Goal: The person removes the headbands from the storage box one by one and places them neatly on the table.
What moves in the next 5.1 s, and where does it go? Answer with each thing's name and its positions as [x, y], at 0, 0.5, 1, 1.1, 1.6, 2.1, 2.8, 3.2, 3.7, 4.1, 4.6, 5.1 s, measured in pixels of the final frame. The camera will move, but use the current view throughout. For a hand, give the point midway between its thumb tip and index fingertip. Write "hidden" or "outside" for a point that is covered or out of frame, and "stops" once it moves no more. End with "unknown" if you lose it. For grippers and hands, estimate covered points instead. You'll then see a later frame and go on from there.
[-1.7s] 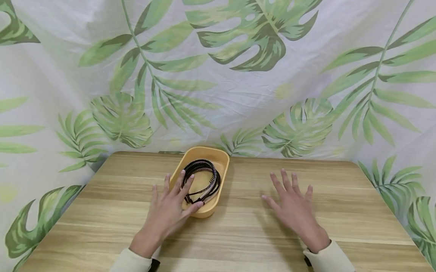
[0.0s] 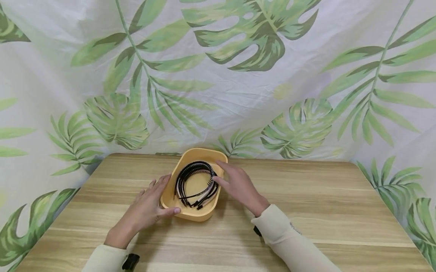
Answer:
thin black wavy headband: [197, 183] [197, 183] [197, 183] [197, 183] [197, 183] [197, 182] [197, 181] [198, 179] [199, 177] [201, 175] [209, 174] [225, 173]
right hand: [207, 168] [201, 165] [199, 164] [200, 164] [200, 166] [199, 167] [200, 165] [200, 164] [202, 162] [204, 159] [212, 158] [226, 156]

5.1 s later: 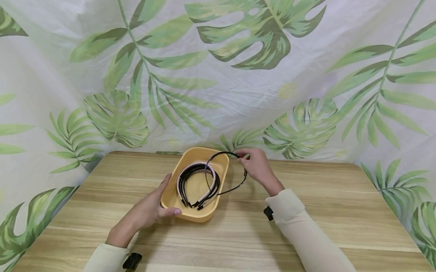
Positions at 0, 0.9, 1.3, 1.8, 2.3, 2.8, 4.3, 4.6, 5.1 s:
thin black wavy headband: [226, 173] [250, 174] [250, 177] stops
right hand: [228, 156] [249, 159] [249, 161] [248, 163] [247, 164] [246, 165] [248, 162] [249, 159] [244, 158]

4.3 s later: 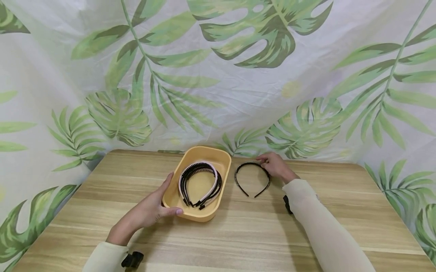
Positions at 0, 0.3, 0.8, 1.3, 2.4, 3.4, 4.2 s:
right hand: [250, 161] [251, 159] [246, 157] [232, 157] [206, 163] [201, 165] [201, 166]

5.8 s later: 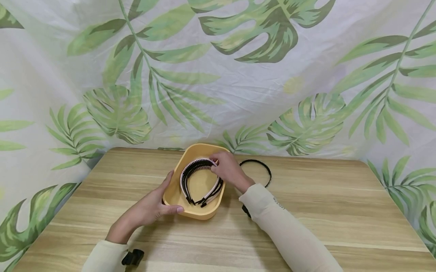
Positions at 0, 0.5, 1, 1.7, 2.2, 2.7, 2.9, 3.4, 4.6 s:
pale pink toothed headband: [200, 180] [201, 180] [202, 179] [203, 178] [207, 176] [218, 174] [223, 173] [243, 174] [284, 174]
right hand: [203, 162] [203, 162] [203, 161] [204, 158] [208, 156] [218, 154] [223, 153] [241, 155] [279, 158]

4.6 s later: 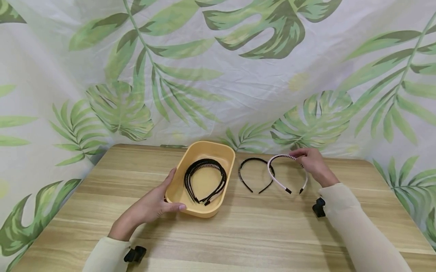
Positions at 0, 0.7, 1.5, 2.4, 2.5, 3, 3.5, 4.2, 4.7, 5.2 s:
right hand: [283, 156] [289, 158] [290, 161] [290, 162] [290, 162] [286, 158] [275, 155] [255, 153] [242, 154] [233, 154]

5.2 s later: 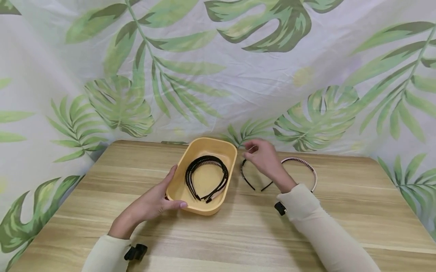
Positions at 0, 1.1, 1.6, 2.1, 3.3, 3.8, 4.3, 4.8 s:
right hand: [234, 151] [215, 154] [211, 157] [207, 157] [208, 159] [207, 157] stops

